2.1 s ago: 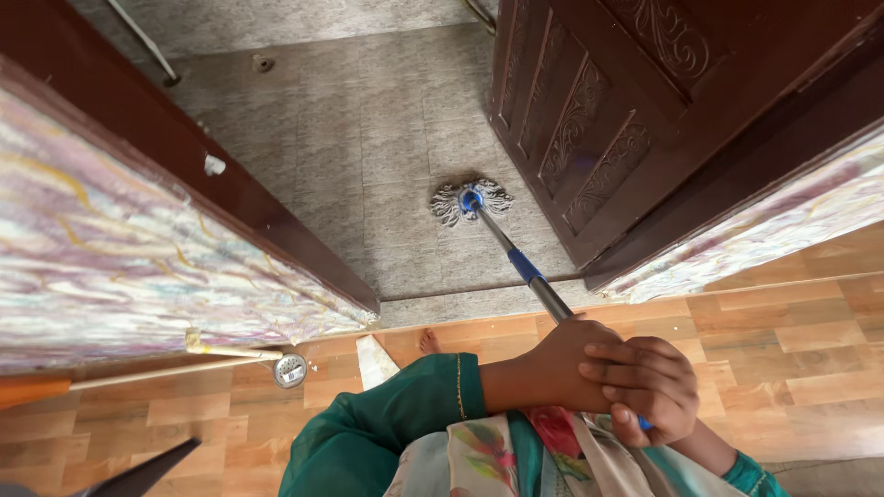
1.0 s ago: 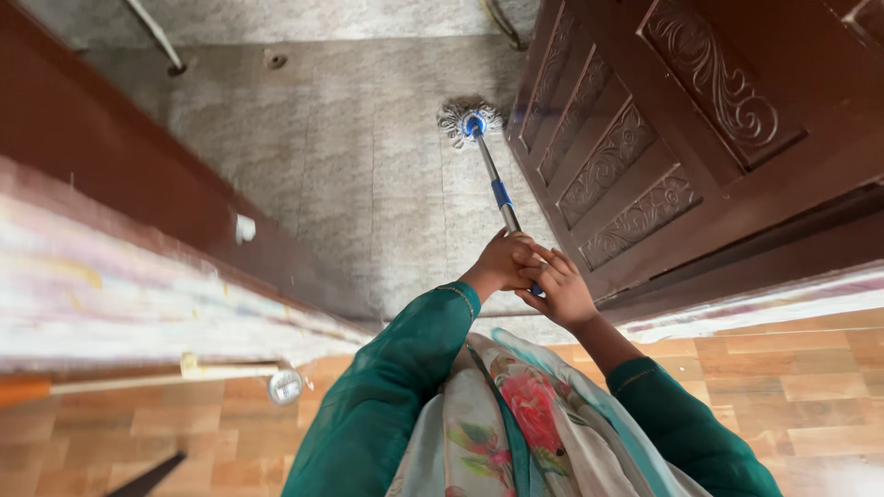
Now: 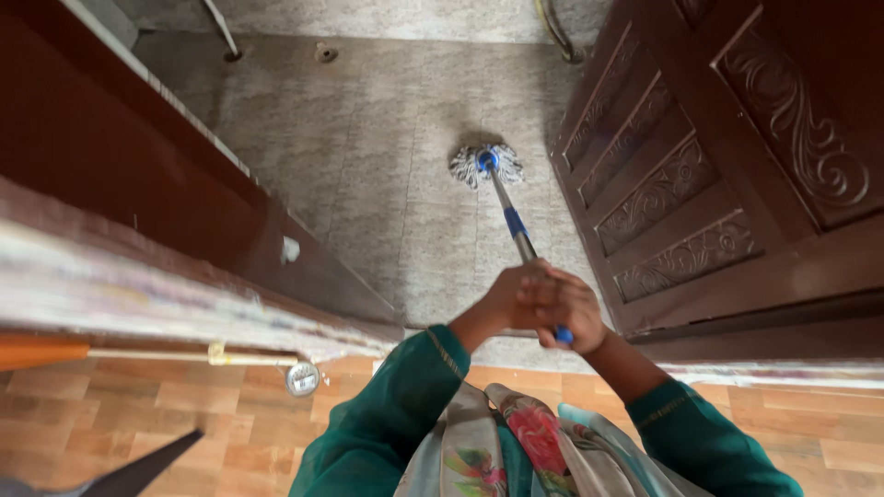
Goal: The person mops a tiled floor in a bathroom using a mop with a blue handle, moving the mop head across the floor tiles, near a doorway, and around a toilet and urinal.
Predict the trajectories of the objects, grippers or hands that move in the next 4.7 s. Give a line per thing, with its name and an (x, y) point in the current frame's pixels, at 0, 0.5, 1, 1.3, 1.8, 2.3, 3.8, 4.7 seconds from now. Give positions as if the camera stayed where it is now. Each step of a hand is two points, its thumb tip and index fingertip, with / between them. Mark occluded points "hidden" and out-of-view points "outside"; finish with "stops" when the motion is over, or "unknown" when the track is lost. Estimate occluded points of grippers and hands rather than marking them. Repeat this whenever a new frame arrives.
string mop with blue and steel handle: (514, 221) (505, 175) (529, 348) (537, 388) (494, 219) (493, 224) (478, 191) (492, 357)
left hand: (562, 320)/(548, 297) (529, 257)/(521, 255) (584, 451)/(576, 430) outside/(621, 478) (546, 310)/(537, 298) (537, 317)/(528, 312) (534, 280)/(513, 282) outside
right hand: (528, 336)/(540, 314) (515, 277)/(516, 257) outside/(571, 475) outside (521, 298)/(504, 271) (502, 276)/(490, 254) (497, 261)/(488, 246) (541, 430)/(523, 399)

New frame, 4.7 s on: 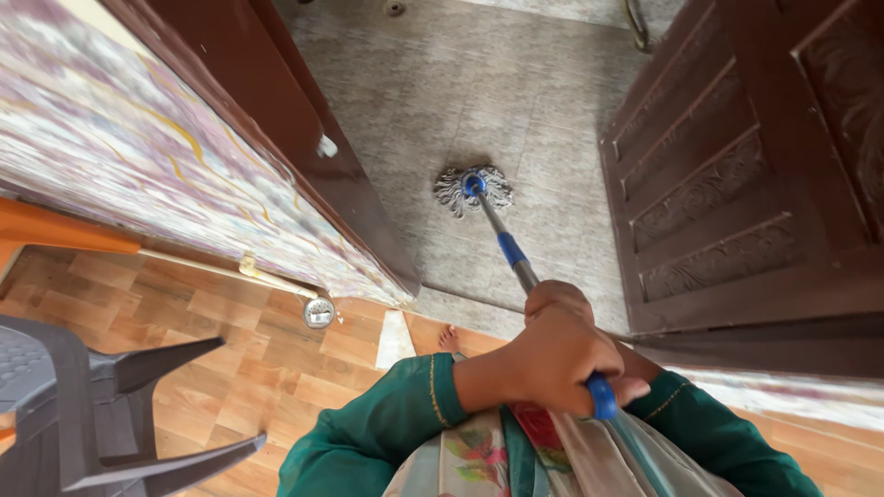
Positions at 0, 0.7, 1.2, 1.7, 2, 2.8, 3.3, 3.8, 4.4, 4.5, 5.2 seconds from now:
string mop with blue and steel handle: (510, 248) (466, 120) (507, 244) (494, 283) (461, 202) (524, 250) (561, 231) (554, 142) (620, 318) (619, 344) (576, 202)
left hand: (637, 399)/(578, 384) (521, 206)/(495, 211) (658, 376)/(613, 360) (636, 466)/(588, 438) (552, 316)/(522, 307) (606, 372)/(572, 363) (652, 361)/(619, 349) (591, 230)/(572, 230) outside outside (607, 317)/(599, 313)
right hand: (544, 329)/(532, 303) (506, 198)/(473, 171) (542, 297)/(547, 295) (528, 371)/(541, 364) (499, 279)/(496, 265) (547, 327)/(537, 297) (591, 317)/(586, 292) (548, 206)/(551, 202) (694, 404)/(687, 395) (697, 432)/(687, 419) (575, 267)/(580, 254)

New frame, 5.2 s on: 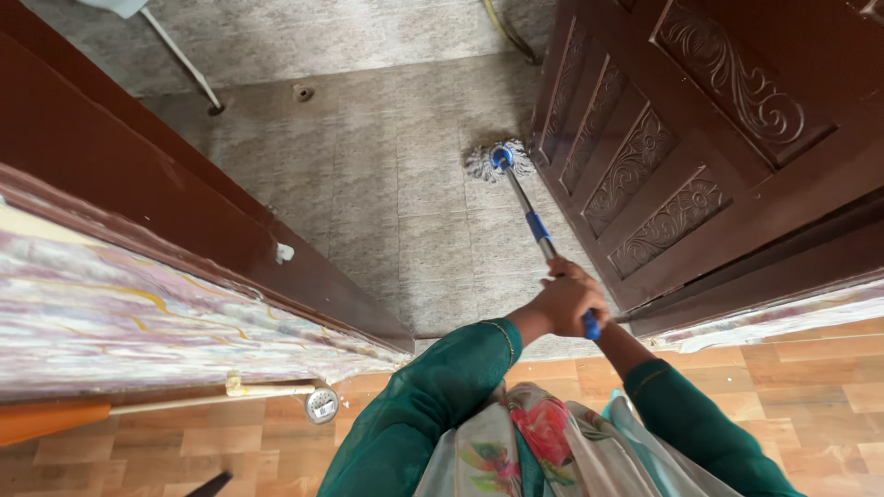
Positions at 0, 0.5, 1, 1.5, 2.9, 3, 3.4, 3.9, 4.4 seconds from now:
string mop with blue and steel handle: (536, 225) (525, 324) outside (460, 314) (511, 317) (498, 292) (438, 210) (475, 234) (529, 286)
left hand: (600, 322)/(591, 320) (648, 473)/(650, 463) outside (562, 438)/(529, 430) (701, 447)/(639, 450) (661, 404)/(612, 405) (521, 260)/(500, 264) (599, 281)/(569, 287) (745, 342)/(693, 349)
right hand: (556, 284)/(556, 270) (572, 376)/(573, 372) outside (484, 369)/(489, 363) (559, 401)/(565, 387) (540, 355)/(549, 350) (473, 253)/(465, 235) (547, 281)/(514, 268) (601, 324)/(596, 314)

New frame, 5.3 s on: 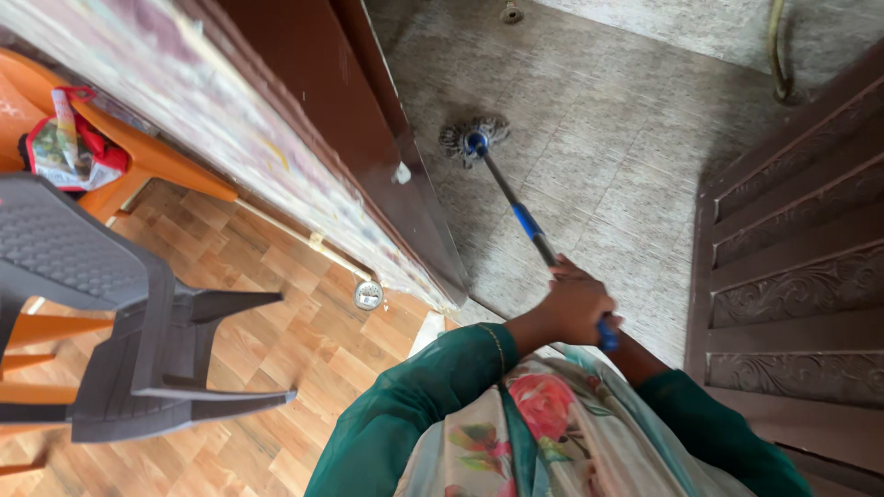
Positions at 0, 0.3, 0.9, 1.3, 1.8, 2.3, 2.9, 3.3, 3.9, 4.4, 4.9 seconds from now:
string mop with blue and steel handle: (526, 221) (566, 306) (551, 294) (501, 198) (547, 253) (626, 311) (581, 165) (601, 248) (673, 362) (676, 200) (683, 292)
left hand: (618, 324)/(602, 319) (778, 480)/(715, 447) (707, 479)/(650, 445) (562, 291)/(555, 287) (627, 370)/(602, 363) (712, 485)/(672, 449) (594, 256)/(584, 249) (610, 366)/(592, 357) outside (678, 316)/(661, 304) (688, 452)/(666, 426)
right hand: (592, 298)/(556, 275) (692, 388)/(656, 373) (581, 365)/(586, 364) (521, 266)/(515, 260) (568, 320)/(560, 311) (630, 387)/(627, 365) (564, 227)/(561, 218) (574, 311)/(572, 304) (642, 449)/(642, 435) (648, 264)/(642, 261) (643, 352)/(651, 347)

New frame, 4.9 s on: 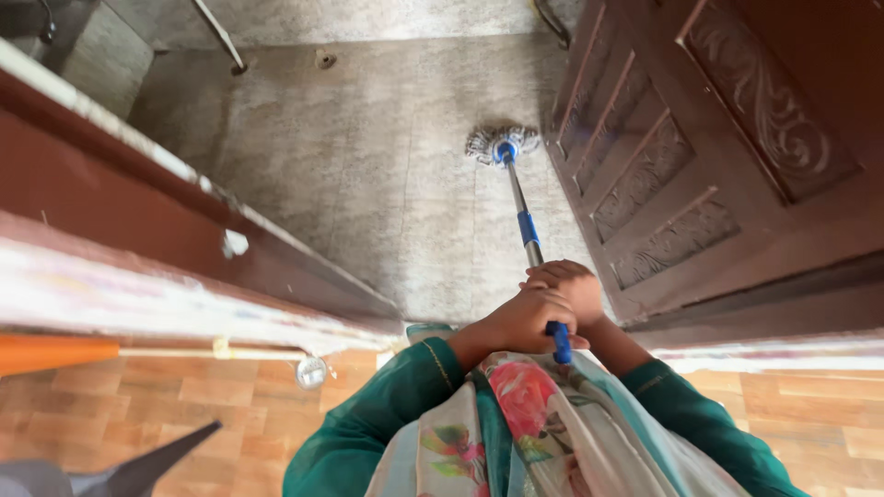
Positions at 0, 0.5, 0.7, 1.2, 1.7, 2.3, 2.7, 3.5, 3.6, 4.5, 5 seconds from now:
string mop with blue and steel handle: (526, 228) (584, 352) (567, 294) (524, 161) (522, 212) (530, 311) (492, 186) (510, 234) (521, 271) (476, 189) (484, 205)
left hand: (582, 351)/(562, 340) outside (673, 486)/(628, 448) (558, 256)/(542, 248) (559, 293)/(559, 283) (635, 458)/(622, 432) (550, 305)/(553, 285) (546, 320)/(546, 291) (568, 359)/(566, 328) (521, 303)/(522, 278) (512, 304)/(509, 292)
right hand: (527, 291)/(531, 284) (591, 419)/(600, 416) (571, 362)/(583, 362) (531, 233)/(530, 208) (515, 319)/(513, 293) (610, 477)/(614, 482) (512, 291)/(519, 284) (533, 341)/(537, 323) (545, 375)/(554, 364) (483, 305)/(494, 279) (498, 327)/(491, 306)

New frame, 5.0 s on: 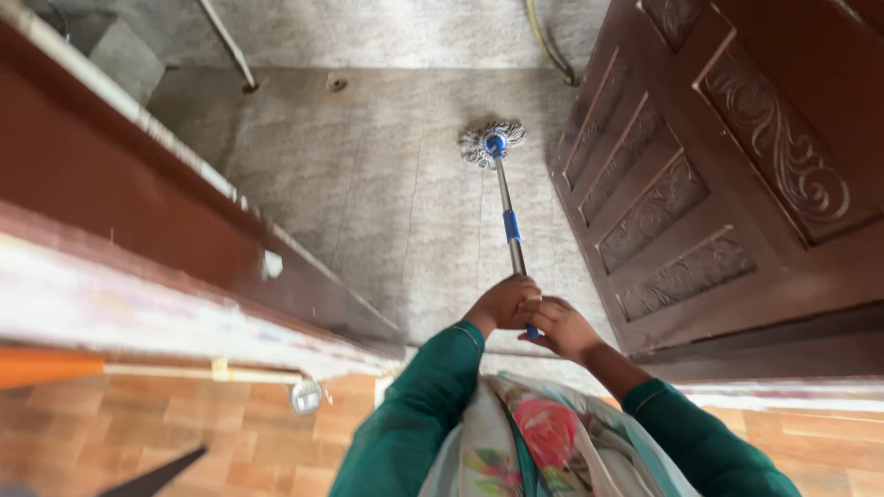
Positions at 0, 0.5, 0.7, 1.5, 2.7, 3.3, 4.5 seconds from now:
string mop with blue and steel handle: (511, 225) (542, 375) (540, 371) (481, 197) (495, 334) (450, 203) (566, 288)
left hand: (534, 323)/(531, 310) outside/(595, 469) outside/(609, 488) (507, 297)/(502, 287) (568, 471)/(560, 434) (479, 281)/(485, 254) (634, 423)/(620, 406)
right hand: (524, 344)/(518, 323) outside outside (499, 313)/(496, 280) outside/(537, 467) (444, 285)/(449, 267) (615, 424)/(621, 428)

